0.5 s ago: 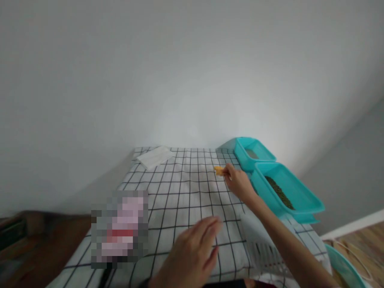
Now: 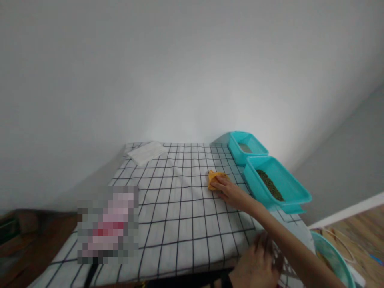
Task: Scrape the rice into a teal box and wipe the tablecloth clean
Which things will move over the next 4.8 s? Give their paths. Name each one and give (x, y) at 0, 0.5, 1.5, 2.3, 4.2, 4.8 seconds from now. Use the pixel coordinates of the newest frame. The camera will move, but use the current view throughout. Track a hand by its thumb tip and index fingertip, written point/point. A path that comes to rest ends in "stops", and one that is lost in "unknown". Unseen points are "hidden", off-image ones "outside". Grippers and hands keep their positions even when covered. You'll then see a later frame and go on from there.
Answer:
yellow cloth: (215, 181) (218, 180) (178, 216) (232, 220) (187, 153) (187, 153)
white slotted plastic scoop: (288, 240) (281, 234) (255, 211) (255, 211) (255, 211) hidden
right hand: (220, 195)/(211, 185) (221, 190)/(212, 182) (175, 242)/(169, 214) (228, 249)/(221, 221) (180, 161)/(178, 155) (182, 161)/(180, 155)

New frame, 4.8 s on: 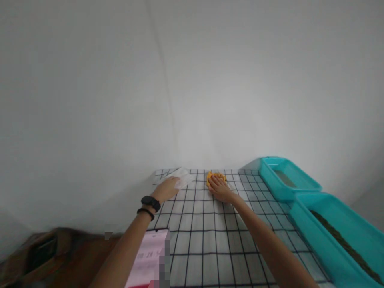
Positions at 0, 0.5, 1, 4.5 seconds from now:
yellow cloth: (216, 180) (183, 198) (172, 190) (270, 222)
white paper tissue: (179, 178) (174, 171) (153, 169) (171, 179)
left hand: (182, 189)/(183, 183) (170, 178)/(167, 176) (147, 170)/(145, 171) (177, 188)/(178, 179)
right hand: (210, 190)/(207, 182) (177, 214)/(174, 199) (165, 199)/(163, 192) (259, 232)/(257, 214)

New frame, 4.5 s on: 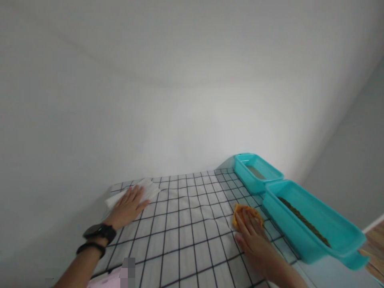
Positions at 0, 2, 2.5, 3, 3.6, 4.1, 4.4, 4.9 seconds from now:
yellow cloth: (247, 218) (231, 283) (240, 225) outside outside outside outside (289, 271)
right hand: (239, 232)/(235, 213) outside (240, 248)/(229, 227) outside outside outside outside outside/(279, 274)

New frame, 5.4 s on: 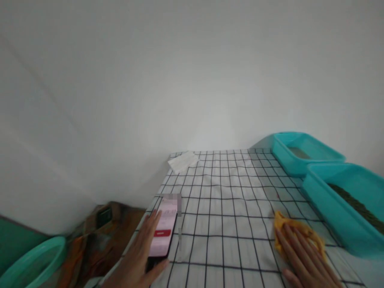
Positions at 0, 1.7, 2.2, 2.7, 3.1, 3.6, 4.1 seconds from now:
yellow cloth: hidden (143, 246) (201, 199) (190, 253) (287, 229) (238, 251) (250, 206)
smartphone with pink screen: (163, 230) (88, 264) (100, 263) (132, 243) (153, 229) (156, 229) (161, 230)
left hand: (161, 250)/(158, 216) outside/(70, 263) outside/(72, 271) unknown

